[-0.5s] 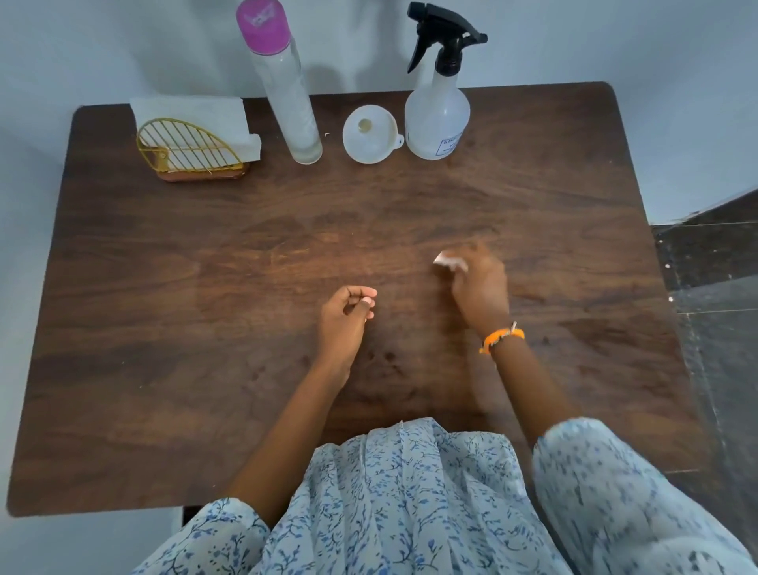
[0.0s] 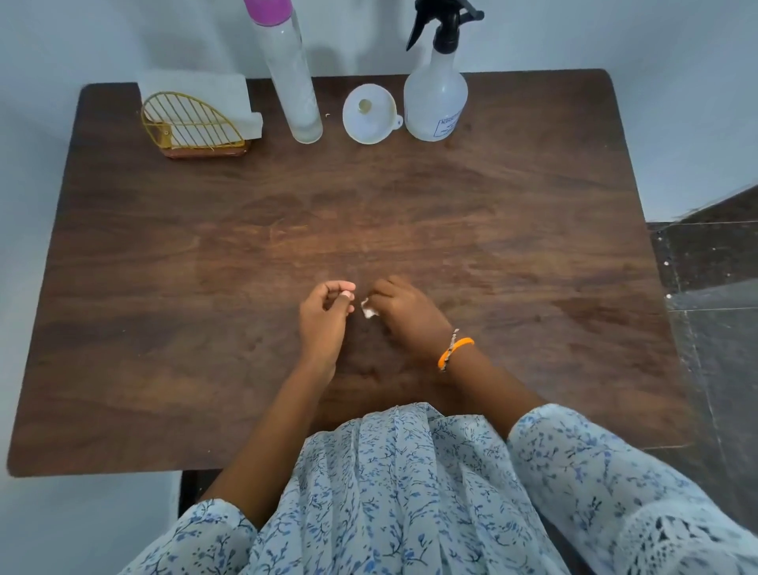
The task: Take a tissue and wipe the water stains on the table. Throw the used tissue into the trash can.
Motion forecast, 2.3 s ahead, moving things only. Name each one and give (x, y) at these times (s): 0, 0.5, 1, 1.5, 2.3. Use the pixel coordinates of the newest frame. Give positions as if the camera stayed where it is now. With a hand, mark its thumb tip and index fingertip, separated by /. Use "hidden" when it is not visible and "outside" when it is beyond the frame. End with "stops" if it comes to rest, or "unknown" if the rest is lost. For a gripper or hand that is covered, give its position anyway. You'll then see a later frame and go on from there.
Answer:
crumpled white tissue: (368, 309) (462, 275) (380, 370) (516, 360) outside
left hand: (345, 293)/(353, 285) (359, 311)/(369, 306) (371, 310)/(383, 305) (462, 337)/(476, 334) (745, 337)/outside
right hand: (378, 309)/(376, 314) (474, 281)/(459, 276) (381, 368)/(370, 356) (510, 367)/(518, 342) outside

